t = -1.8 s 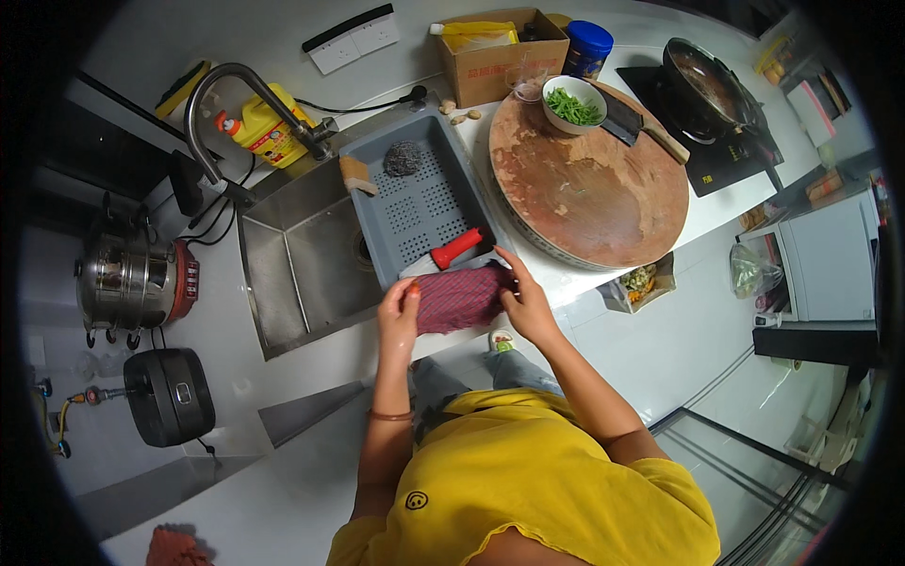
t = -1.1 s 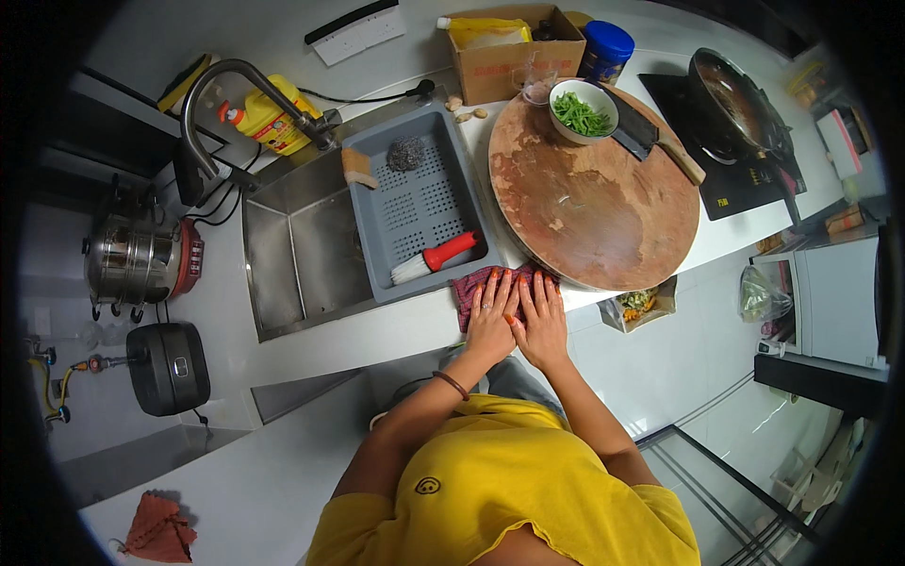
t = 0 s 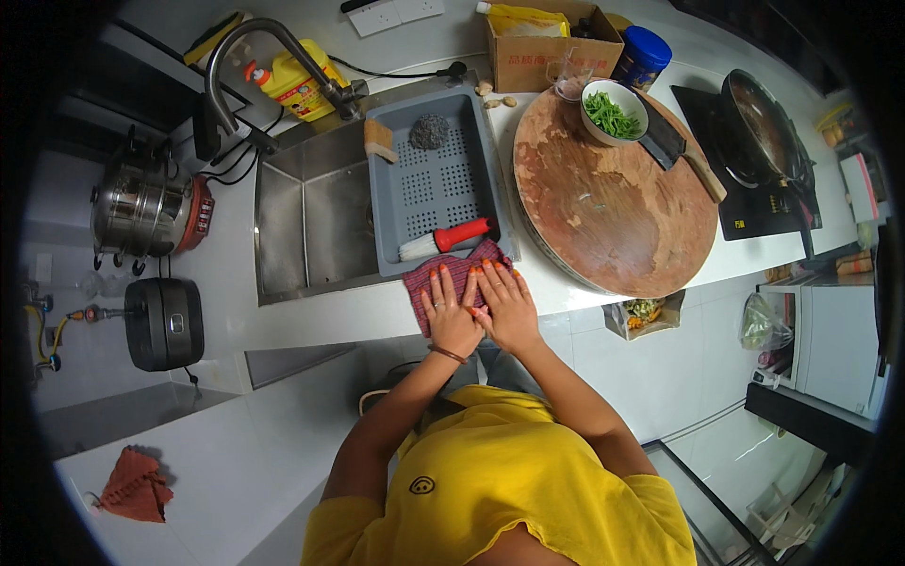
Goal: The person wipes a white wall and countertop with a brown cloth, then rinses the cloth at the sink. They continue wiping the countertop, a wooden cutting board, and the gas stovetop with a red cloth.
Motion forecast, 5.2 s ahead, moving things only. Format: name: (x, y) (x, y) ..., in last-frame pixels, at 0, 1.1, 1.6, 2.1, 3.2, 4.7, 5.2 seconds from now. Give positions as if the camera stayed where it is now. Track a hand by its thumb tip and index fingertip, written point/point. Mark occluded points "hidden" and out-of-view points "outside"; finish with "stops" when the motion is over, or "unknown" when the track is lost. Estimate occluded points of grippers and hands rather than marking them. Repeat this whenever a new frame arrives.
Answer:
red checked cloth: (455, 283) (454, 288) (374, 302) (422, 336) (584, 298) (477, 192) (524, 136)
left hand: (480, 306)/(471, 271) (464, 324)/(467, 293) (372, 334)/(384, 312) (401, 334)/(414, 330) (577, 292)/(583, 277) (471, 214)/(469, 203) (508, 155)/(495, 116)
right hand: (474, 310)/(482, 273) (459, 326)/(470, 289) (399, 336)/(384, 308) (451, 328)/(454, 328) (594, 331)/(597, 292) (491, 204)/(489, 180) (539, 147)/(534, 123)

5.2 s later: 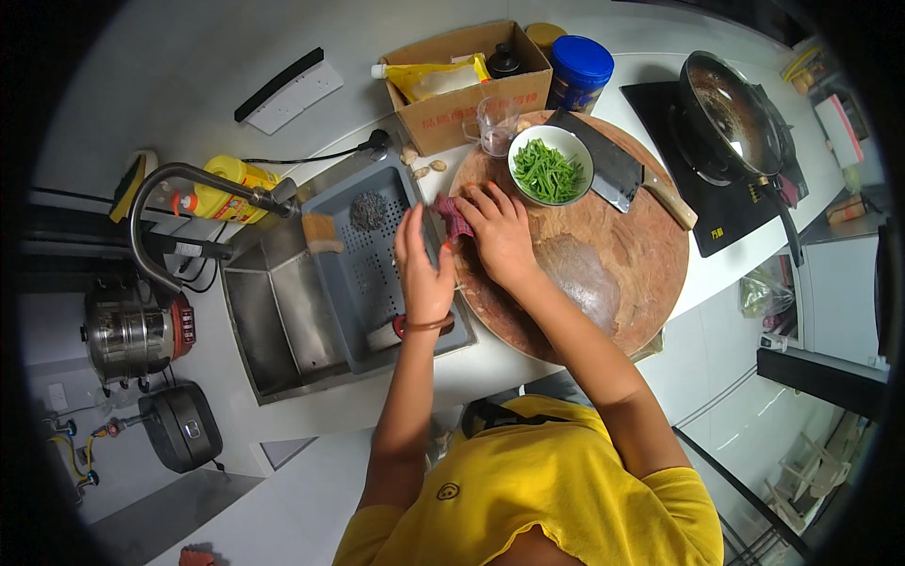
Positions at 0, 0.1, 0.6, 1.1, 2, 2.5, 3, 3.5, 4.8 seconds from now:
red checked cloth: (457, 216) (469, 223) (473, 275) (444, 346) (516, 259) (543, 312) (631, 306) (658, 249) (758, 321)
left hand: (442, 245)/(418, 208) (452, 243)/(448, 194) (460, 294)/(466, 263) (424, 351)/(438, 324) (505, 275)/(509, 252) (532, 332)/(535, 311) (619, 334)/(618, 315) (650, 266)/(649, 246) (755, 309)/(752, 309)
right hand: (474, 226)/(465, 198) (482, 236)/(469, 208) (487, 292)/(476, 265) (461, 350)/(447, 329) (536, 278)/(522, 256) (564, 331)/(548, 314) (644, 327)/(627, 315) (679, 262)/(666, 245) (766, 325)/(756, 326)

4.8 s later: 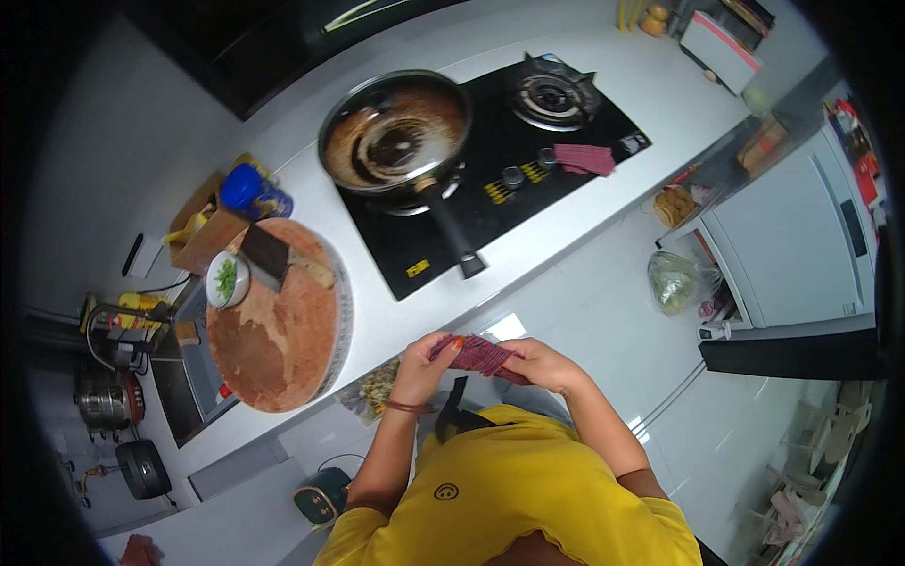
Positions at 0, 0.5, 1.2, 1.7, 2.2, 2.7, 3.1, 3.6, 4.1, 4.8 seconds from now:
red checked cloth: (478, 357) (622, 275) (669, 169) (646, 147) (606, 117) (622, 142) (606, 108) (583, 83) (590, 85) (562, 67)
left hand: (456, 344)/(461, 343) (606, 261)/(607, 249) (640, 160)/(637, 147) (642, 155)/(637, 146) (621, 140)/(611, 125) (634, 164)/(622, 143) (617, 125)/(606, 111) (599, 98)/(582, 86) (610, 98)/(594, 90) (588, 79)/(568, 73)
right hand: (496, 359)/(480, 362) (645, 268)/(621, 264) (680, 165)/(668, 162) (648, 151)/(644, 153) (602, 131)/(594, 115) (633, 158)/(621, 146) (612, 123)/(601, 106) (590, 99)/(575, 87) (598, 101)/(583, 94) (573, 83)/(557, 75)

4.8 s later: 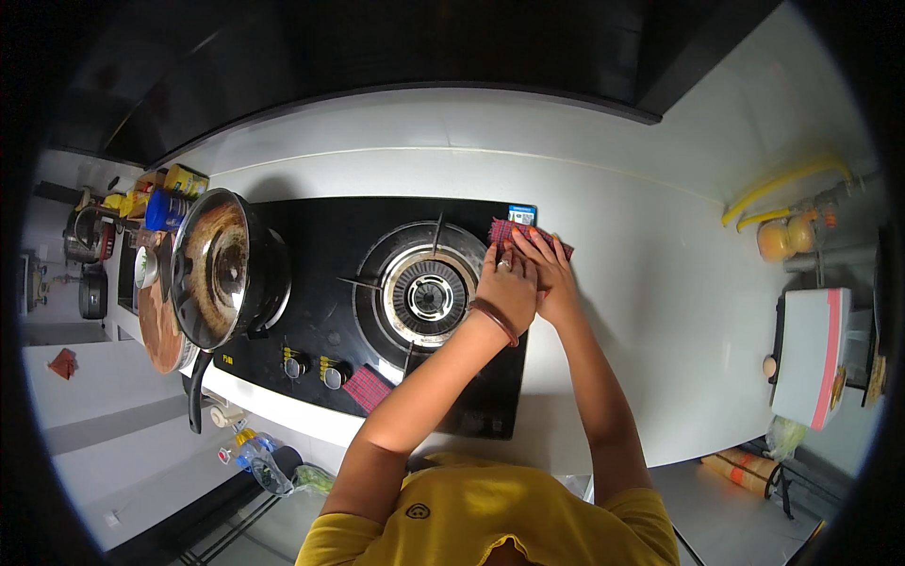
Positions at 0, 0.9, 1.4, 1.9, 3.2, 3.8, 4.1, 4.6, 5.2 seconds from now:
red checked cloth: (529, 241) (467, 202) (475, 199) (450, 194) (344, 230) (338, 278) (337, 308) (335, 318) (336, 261)
left hand: (538, 292)/(523, 258) (479, 261)/(463, 236) (465, 208)/(471, 199) (441, 196)/(448, 200) (332, 246)/(338, 231) (332, 304)/(332, 283) (335, 337)/(331, 315) (339, 347)/(334, 323) (327, 280)/(331, 257)
right hand: (521, 275)/(513, 246) (466, 215)/(452, 206) (488, 221)/(478, 211) (460, 187)/(459, 199) (344, 275)/(345, 241) (342, 326)/(342, 296) (342, 353)/(345, 321) (336, 357)/(341, 331) (329, 301)/(335, 271)

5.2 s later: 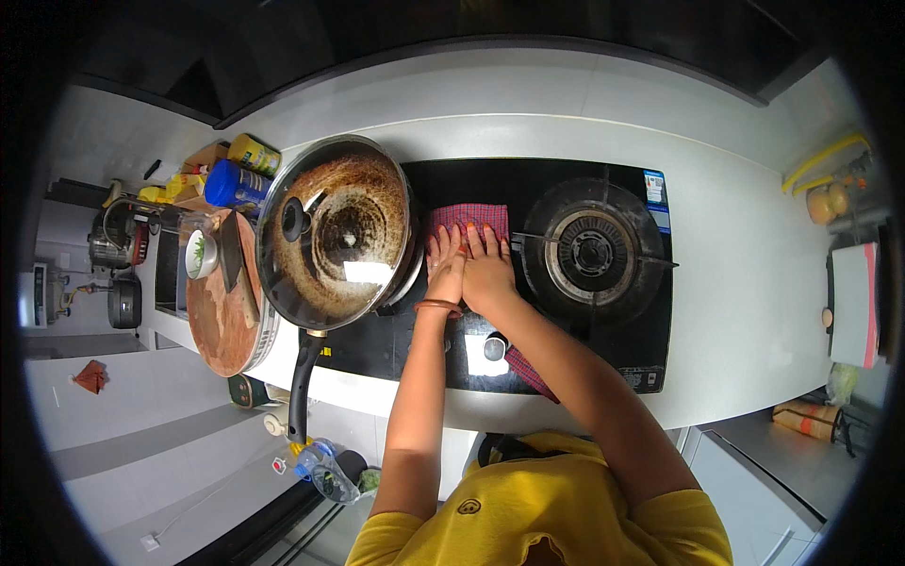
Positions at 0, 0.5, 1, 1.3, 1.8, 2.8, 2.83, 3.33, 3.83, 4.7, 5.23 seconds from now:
red checked cloth: (467, 228) (463, 184) (469, 184) (473, 207) (482, 271) (539, 327) (540, 328) (551, 346) (559, 351) (583, 353) (603, 361)
red checked cloth: (532, 372) (532, 372) (532, 372) (532, 372) (532, 372) (532, 372) (532, 372) (578, 410) (658, 402) (679, 384) (679, 384)
left hand: (461, 247)/(455, 226) (465, 197)/(453, 182) (467, 198)/(459, 182) (469, 232)/(462, 211) (466, 296)/(470, 273) (550, 358)/(540, 335) (552, 360)/(542, 336) (568, 385)/(555, 354) (582, 395)/(568, 362) (574, 391)/(570, 353) (592, 389)/(602, 357)
right hand: (462, 270)/(463, 239) (474, 221)/(465, 194) (478, 225)/(471, 192) (488, 251)/(468, 222) (479, 313)/(484, 285) (549, 366)/(549, 346) (552, 369)/(552, 348) (575, 403)/(585, 376) (665, 389)/(676, 369) (587, 382)/(584, 357) (611, 382)/(619, 353)

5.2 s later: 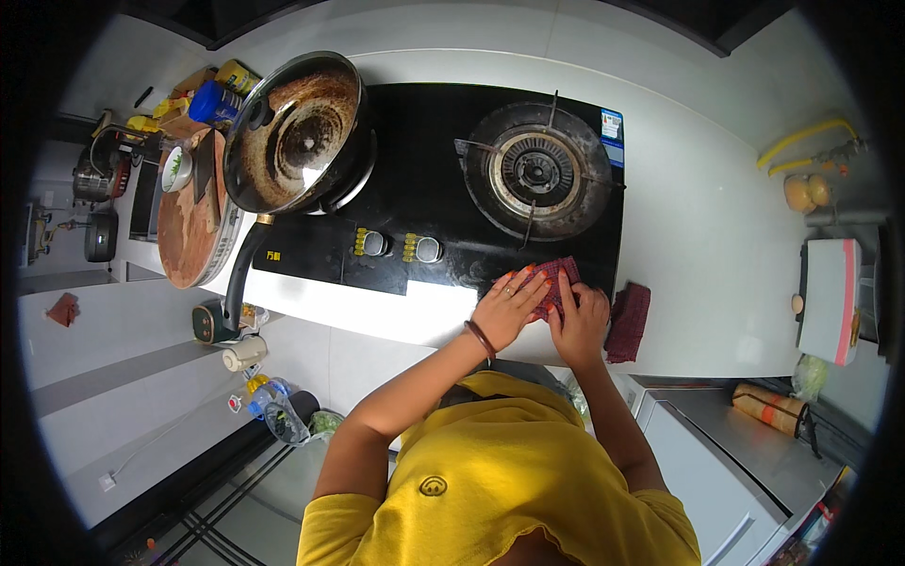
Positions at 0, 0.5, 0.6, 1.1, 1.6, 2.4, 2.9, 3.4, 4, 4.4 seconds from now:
red checked cloth: (546, 286) (506, 278) (491, 279) (471, 279) (472, 302) (465, 256) (513, 291) (519, 296) (529, 282) (481, 285)
left hand: (534, 317)/(545, 282) (492, 306)/(495, 275) (477, 308)/(478, 278) (463, 307)/(462, 276) (472, 331)/(470, 296) (470, 292)/(458, 262) (499, 320)/(506, 294) (512, 323)/(522, 302) (526, 316)/(537, 286) (472, 313)/(485, 294)
right hand: (554, 310)/(562, 278) (500, 304)/(506, 264) (487, 304)/(491, 265) (476, 296)/(468, 263) (485, 319)/(475, 285) (467, 270)/(458, 242) (515, 307)/(511, 278) (529, 313)/(524, 296) (537, 306)/(544, 273) (488, 314)/(493, 280)

